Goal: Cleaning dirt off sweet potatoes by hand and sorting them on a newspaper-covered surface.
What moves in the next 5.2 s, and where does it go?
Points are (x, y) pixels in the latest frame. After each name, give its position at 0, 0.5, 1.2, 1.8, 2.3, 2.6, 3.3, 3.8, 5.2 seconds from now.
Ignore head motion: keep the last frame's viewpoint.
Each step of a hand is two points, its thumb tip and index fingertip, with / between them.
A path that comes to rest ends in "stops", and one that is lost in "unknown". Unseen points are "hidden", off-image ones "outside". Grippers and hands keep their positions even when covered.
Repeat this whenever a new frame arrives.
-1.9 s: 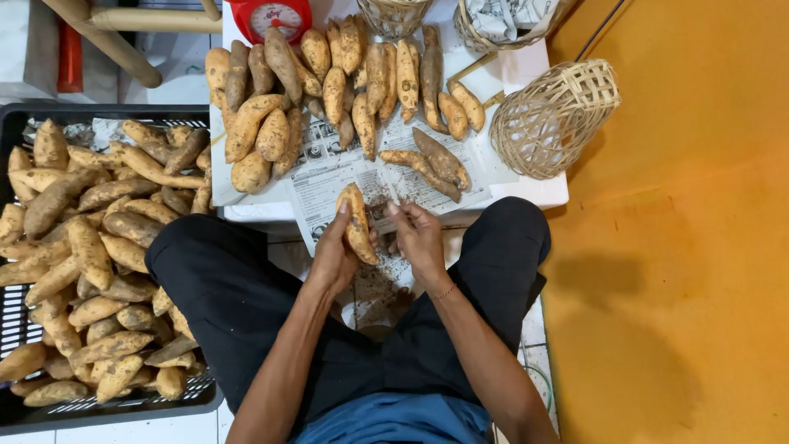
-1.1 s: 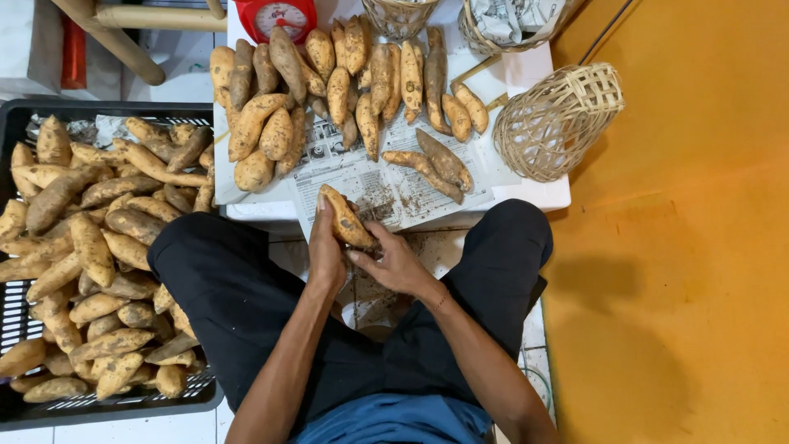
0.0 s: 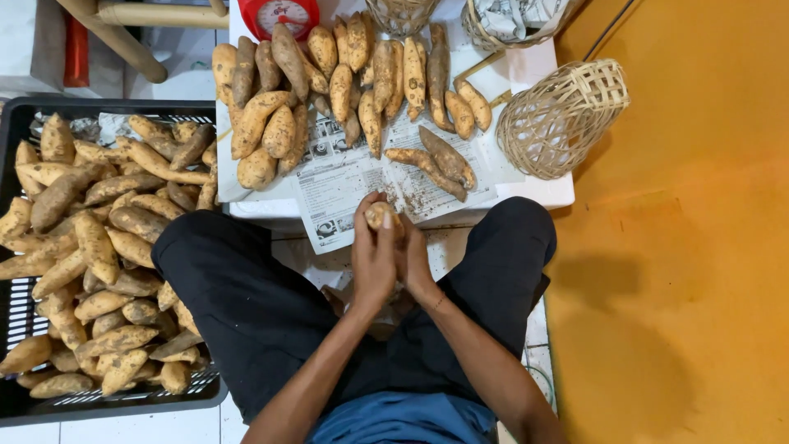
pale orange speckled sweet potato: (381, 220) (376, 207) (360, 235) (358, 211) (358, 193) (364, 191) (400, 214) (403, 213) (384, 246)
left hand: (386, 217)/(376, 195) (406, 216)/(369, 184) (322, 177)/(339, 214) (324, 177)/(358, 179) (353, 198)/(361, 194) (379, 216)/(364, 188) (402, 224)/(406, 211) (414, 252)/(410, 214) (374, 230)/(375, 268)
right hand: (376, 240)/(381, 223) (374, 248)/(395, 217) (355, 267)/(353, 240) (358, 247)/(367, 254) (368, 244)/(392, 269) (399, 212)/(400, 208) (412, 186)/(400, 210) (398, 206)/(404, 188) (423, 205)/(402, 191)

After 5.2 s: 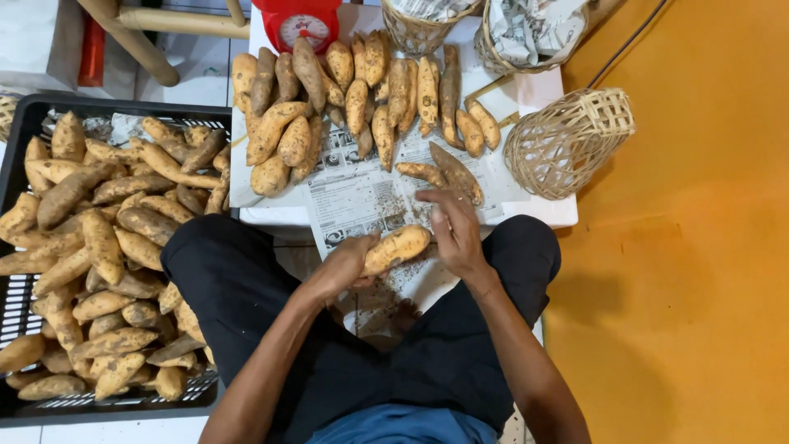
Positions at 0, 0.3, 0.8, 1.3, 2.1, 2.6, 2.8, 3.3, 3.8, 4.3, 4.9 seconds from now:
pale orange speckled sweet potato: (396, 249) (377, 205) (382, 81) (376, 94) stops
brown tapered sweet potato: (454, 170) (454, 170) (454, 170) (454, 170) (447, 179) (396, 222) (390, 230) (398, 245) (406, 261) (405, 225) (395, 233)
left hand: (386, 233)/(385, 271) (322, 182)/(343, 206) (341, 203)/(348, 176) (347, 205)/(355, 184) (377, 233)/(384, 216) (382, 207)/(405, 213) (374, 206)/(407, 224) (394, 224)/(405, 207) (407, 247)/(416, 238) (386, 222)/(397, 218) (383, 220)/(385, 225)
right hand: (440, 210)/(418, 196) (394, 220)/(400, 192) (377, 97)/(393, 102) (368, 96)/(386, 92) (446, 193)/(457, 176) (425, 226)/(427, 218) (468, 212)/(452, 246) (389, 238)/(393, 206) (410, 189)/(401, 176) (399, 217)/(416, 187) (407, 197)/(413, 178)

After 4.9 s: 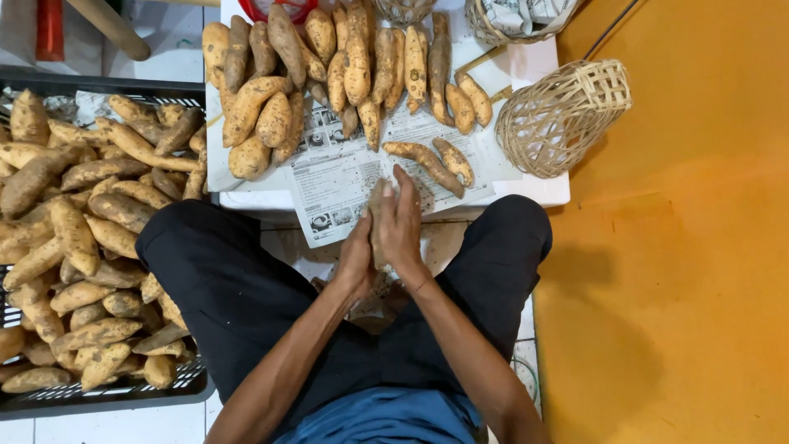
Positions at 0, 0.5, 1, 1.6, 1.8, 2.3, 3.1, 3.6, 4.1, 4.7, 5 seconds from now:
brown tapered sweet potato: (380, 222) (370, 216) (395, 249) (361, 207) (371, 208) (392, 240) (393, 222) (392, 236) (371, 215) (398, 239) (389, 224)
left hand: (367, 210)/(371, 214) (359, 200)/(374, 219) (387, 223)/(407, 240) (346, 198)/(362, 212) (354, 196)/(371, 207) (383, 216)/(407, 240) (374, 210)/(396, 227) (382, 212)/(400, 238) (357, 195)/(379, 213) (388, 217)/(412, 243) (373, 211)/(392, 225)
right hand: (390, 185)/(397, 165) (364, 246)/(384, 209) (413, 181)/(390, 201) (354, 236)/(375, 201) (358, 230)/(386, 190) (405, 177)/(403, 219) (373, 218)/(384, 204) (415, 176)/(394, 213) (354, 247)/(373, 207) (415, 171)/(408, 211) (379, 197)/(381, 213)

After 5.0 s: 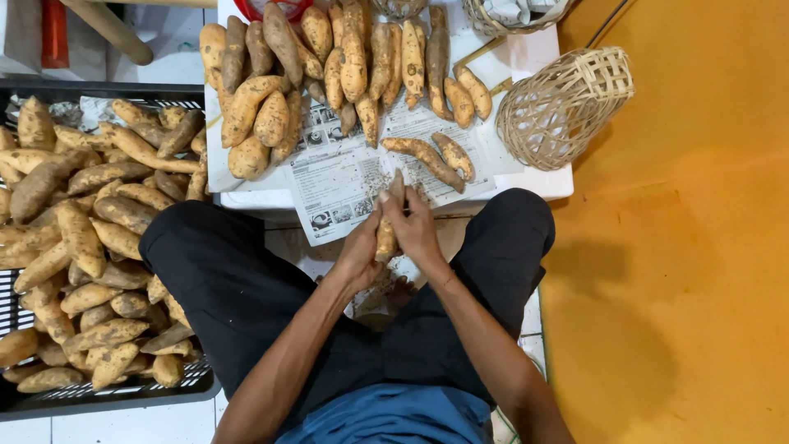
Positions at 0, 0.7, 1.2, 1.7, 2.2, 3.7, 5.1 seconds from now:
brown tapered sweet potato: (390, 218) (395, 230) (375, 214) (392, 228) (403, 230) (403, 229) (382, 201)
left hand: (375, 206)/(394, 220) (384, 210)/(404, 233) (361, 202)/(386, 217) (380, 215)/(397, 237) (394, 213)/(415, 231) (384, 209)/(408, 236) (362, 202)/(386, 211)
right hand: (379, 192)/(383, 208) (381, 196)/(387, 204) (376, 204)/(381, 200) (382, 211)/(385, 202) (416, 182)/(406, 203) (433, 171)/(421, 194) (360, 214)/(378, 190)

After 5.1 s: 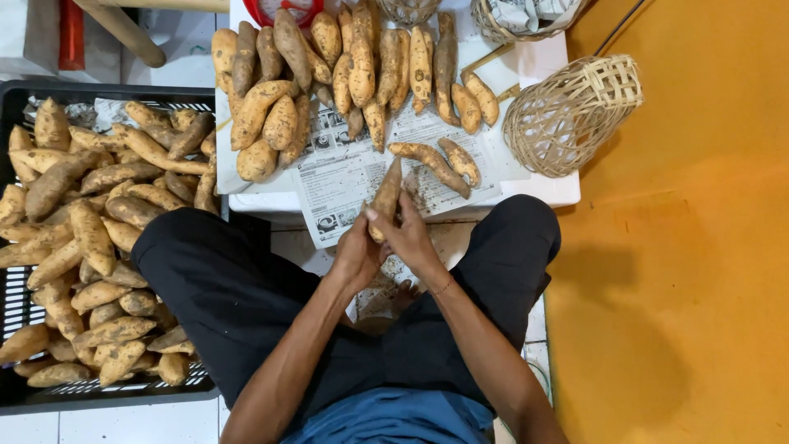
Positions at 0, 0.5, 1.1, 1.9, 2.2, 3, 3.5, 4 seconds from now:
brown tapered sweet potato: (386, 201) (393, 224) (377, 226) (370, 257) (370, 260) (386, 232) (395, 216) (386, 217)
left hand: (365, 202)/(389, 211) (371, 211)/(402, 239) (335, 196)/(357, 210) (394, 225)/(372, 251) (395, 231)/(368, 255) (394, 302)/(361, 294) (390, 197)/(387, 180) (396, 185)/(398, 210)
right hand: (363, 214)/(382, 190) (418, 182)/(405, 210) (394, 245)/(404, 224) (353, 288)/(372, 284) (357, 299)/(372, 287) (375, 345)/(378, 317) (395, 232)/(400, 218) (377, 233)/(389, 219)

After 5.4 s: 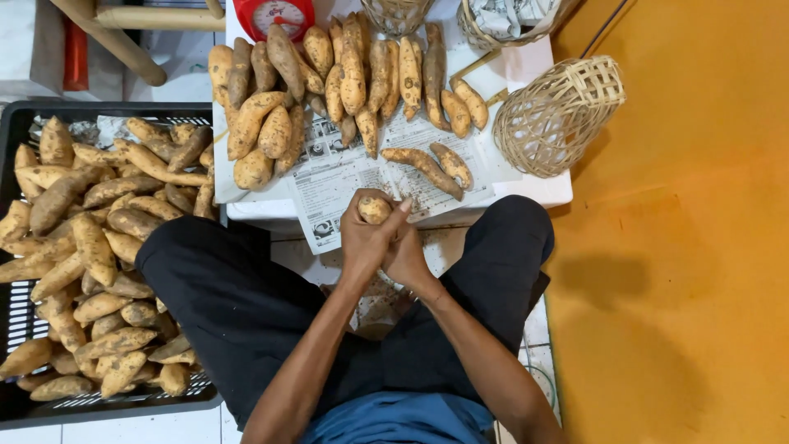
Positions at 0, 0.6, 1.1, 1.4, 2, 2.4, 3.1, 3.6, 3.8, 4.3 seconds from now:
brown tapered sweet potato: (376, 215) (388, 242) (421, 198) (387, 214) (365, 240) (325, 204) (412, 237) (403, 227) (411, 232) (411, 231)
left hand: (412, 207)/(390, 204) (400, 194)/(386, 236) (404, 236)/(411, 228) (378, 185)/(371, 187) (362, 185)/(346, 220) (263, 150)/(277, 177) (411, 246)/(414, 228) (402, 258)/(402, 234) (407, 260)/(406, 236) (416, 250)/(408, 238)
right hand: (367, 242)/(370, 235) (368, 273)/(375, 271) (404, 215)/(418, 210) (389, 230)/(396, 218) (353, 272)/(364, 275) (384, 220)/(377, 229) (446, 188)/(416, 216) (396, 207)/(402, 209) (441, 192)/(409, 215) (438, 195)/(424, 221)

